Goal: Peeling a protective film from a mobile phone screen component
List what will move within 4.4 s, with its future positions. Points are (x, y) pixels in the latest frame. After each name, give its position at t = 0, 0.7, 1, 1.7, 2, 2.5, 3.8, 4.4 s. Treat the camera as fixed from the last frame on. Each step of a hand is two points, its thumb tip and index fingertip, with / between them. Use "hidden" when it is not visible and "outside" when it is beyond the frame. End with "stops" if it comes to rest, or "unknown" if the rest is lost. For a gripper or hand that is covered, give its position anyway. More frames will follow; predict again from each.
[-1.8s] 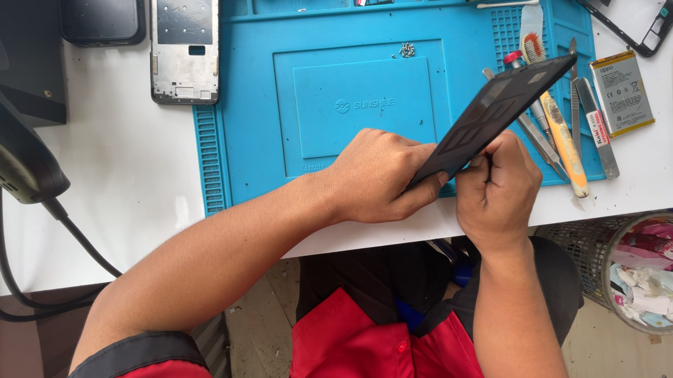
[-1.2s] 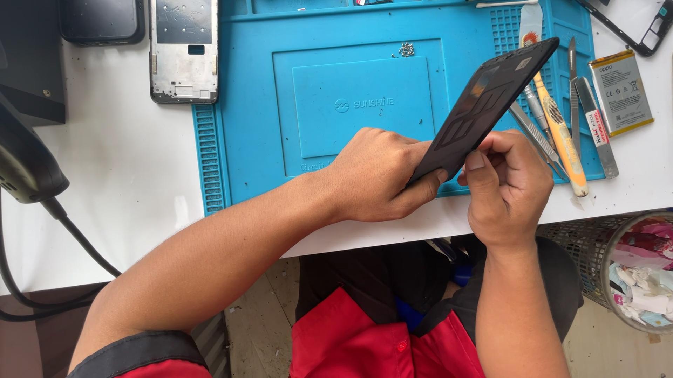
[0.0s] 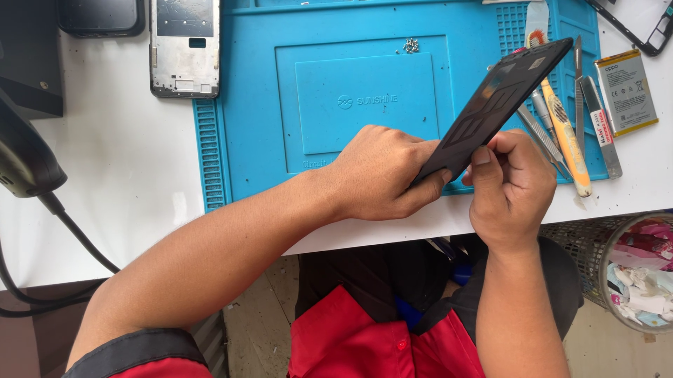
black phone screen panel: (492, 108) (495, 110) (497, 109) (499, 109) (495, 107) (497, 110) (506, 114) (515, 119)
right hand: (483, 145)/(480, 157) (486, 143)/(487, 167) (490, 143)/(488, 167) (487, 144)/(486, 157) (488, 143)/(485, 154) (488, 142)/(489, 166) (498, 149)/(496, 173) (500, 158)/(493, 178)

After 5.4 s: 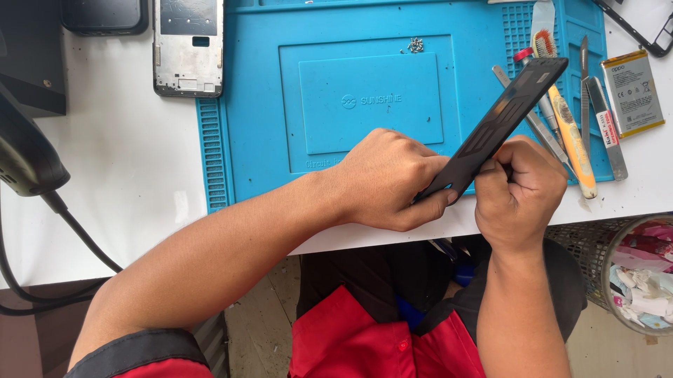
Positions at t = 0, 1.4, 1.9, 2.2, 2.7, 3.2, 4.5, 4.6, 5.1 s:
black phone screen panel: (494, 126) (489, 127) (483, 140) (485, 139) (487, 129) (484, 131) (485, 137) (486, 136) (487, 130)
left hand: (445, 195)/(439, 191) (451, 183)/(440, 178) (451, 195)/(435, 182) (451, 194)/(434, 183) (453, 187)/(440, 178) (452, 189)/(439, 178) (452, 191)/(440, 184) (452, 190)/(440, 181) (452, 187)/(439, 176)

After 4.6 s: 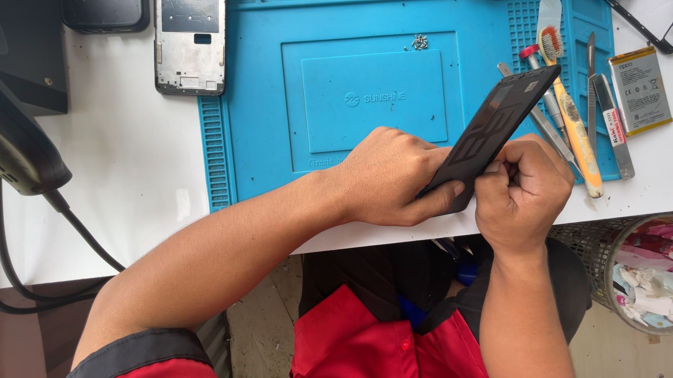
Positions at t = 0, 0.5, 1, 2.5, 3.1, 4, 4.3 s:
black phone screen panel: (491, 134) (491, 129) (492, 125) (492, 125) (492, 125) (481, 125) (492, 121)
right hand: (497, 161)/(500, 176) (499, 154)/(497, 169) (499, 151)/(494, 160) (495, 152)/(499, 164) (494, 152)/(497, 167) (491, 151)/(488, 161) (499, 145)/(492, 157)

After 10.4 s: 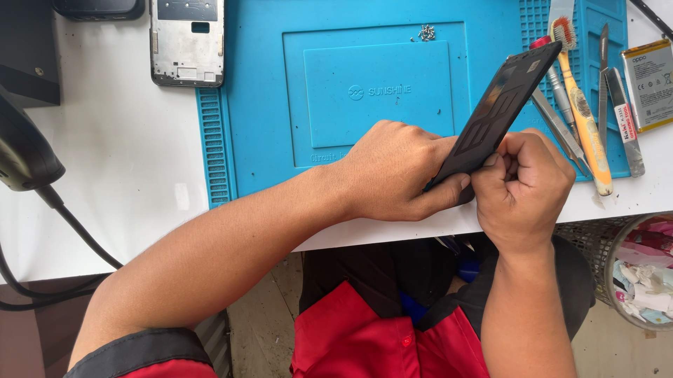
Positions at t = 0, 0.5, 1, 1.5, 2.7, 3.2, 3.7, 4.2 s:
black phone screen panel: (494, 117) (502, 114) (500, 118) (496, 129) (497, 131) (498, 124) (496, 120) (492, 126)
right hand: (495, 148)/(499, 162) (509, 151)/(499, 151) (504, 144)/(504, 160) (504, 156)/(509, 173) (504, 158)/(503, 170) (506, 155)/(505, 167) (498, 146)/(501, 159) (500, 157)/(502, 173)

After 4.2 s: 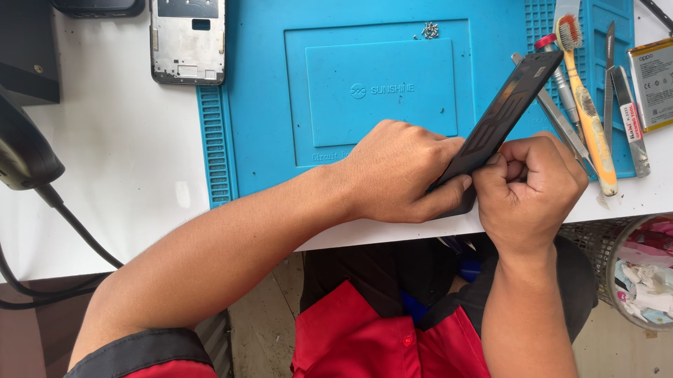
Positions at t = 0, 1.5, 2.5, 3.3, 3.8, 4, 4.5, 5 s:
black phone screen panel: (496, 125) (499, 114) (506, 121) (488, 141) (508, 123) (513, 119) (512, 117) (511, 114)
right hand: (503, 156)/(506, 172) (506, 143)/(501, 148) (520, 142)/(510, 161) (502, 159)/(507, 173) (516, 148)/(506, 170) (525, 157)/(508, 157) (521, 148)/(512, 157) (509, 154)/(510, 155)

